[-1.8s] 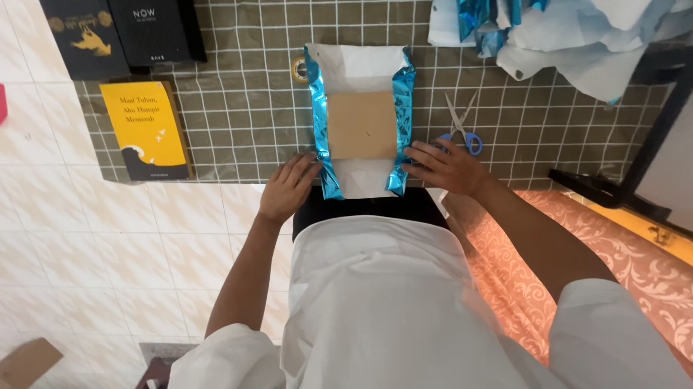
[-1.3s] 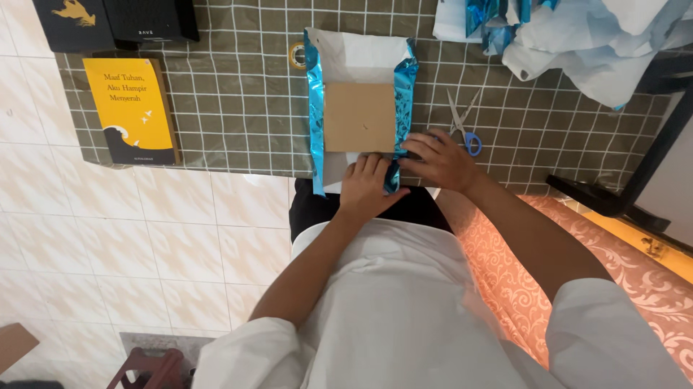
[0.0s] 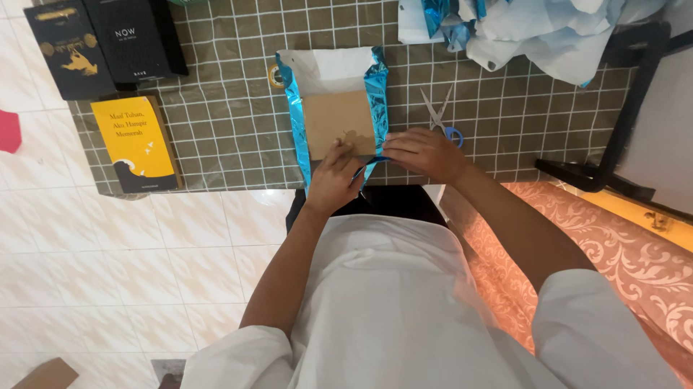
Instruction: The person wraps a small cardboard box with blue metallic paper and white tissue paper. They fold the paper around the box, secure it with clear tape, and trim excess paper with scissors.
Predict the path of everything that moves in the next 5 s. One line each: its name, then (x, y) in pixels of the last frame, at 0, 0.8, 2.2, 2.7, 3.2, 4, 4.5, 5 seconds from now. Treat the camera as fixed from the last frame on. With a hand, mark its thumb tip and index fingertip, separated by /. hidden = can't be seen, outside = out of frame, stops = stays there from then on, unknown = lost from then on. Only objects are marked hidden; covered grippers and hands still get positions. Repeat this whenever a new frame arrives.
left hand: (363, 170)/(360, 165) (369, 166)/(345, 155) (362, 158)/(355, 157) (374, 171)/(376, 155) (373, 153)/(370, 150) (374, 176)/(365, 172) (382, 174)/(370, 172) (380, 173)/(366, 163)

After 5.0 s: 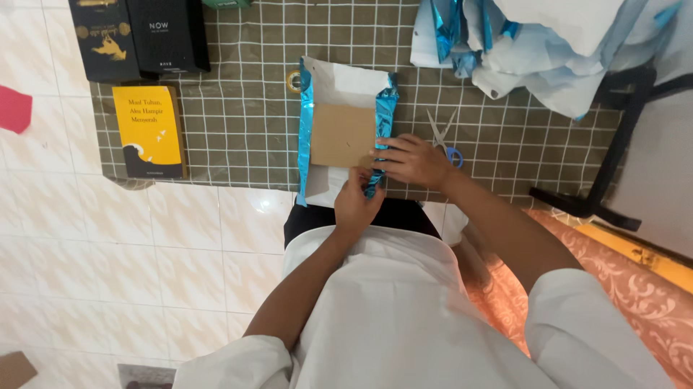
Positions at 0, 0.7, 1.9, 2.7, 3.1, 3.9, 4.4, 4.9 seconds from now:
left hand: (380, 187)/(367, 177) (374, 182)/(374, 177) (377, 174)/(374, 167) (373, 176)/(361, 162) (354, 175)/(344, 170) (348, 165)/(346, 154) (359, 191)/(375, 167) (356, 189)/(374, 169)
right hand: (389, 175)/(378, 166) (389, 179)/(380, 167) (393, 168)/(386, 161) (383, 168)/(390, 164) (384, 168)/(391, 163) (384, 170)/(391, 165) (390, 170)/(394, 162) (394, 171)/(398, 165)

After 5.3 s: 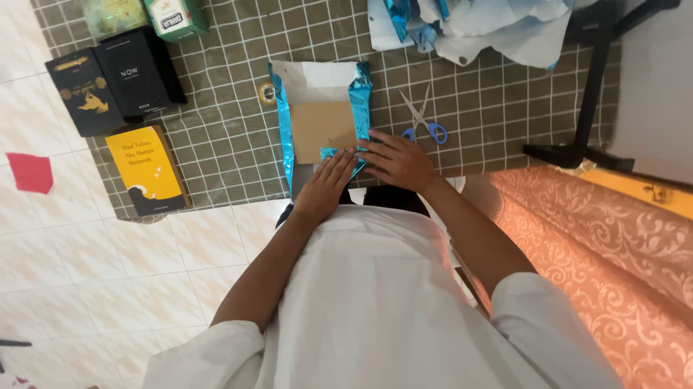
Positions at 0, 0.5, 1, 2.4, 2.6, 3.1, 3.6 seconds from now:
cardboard box in blue metallic wrapping paper: (322, 129) (325, 125) (330, 124) (323, 123) (321, 124) (334, 127) (338, 126)
small roll of clear tape: (267, 93) (267, 93) (267, 93) (361, 149) stops
left hand: (340, 181)/(353, 157) (342, 182)/(351, 155) (356, 192)/(355, 161) (341, 163)/(341, 139) (352, 163)/(348, 132) (330, 171)/(335, 153) (333, 175)/(335, 148)
right hand: (369, 169)/(361, 151) (370, 165)/(360, 155) (290, 127)/(292, 119) (385, 145)/(370, 140) (381, 143)/(363, 138) stops

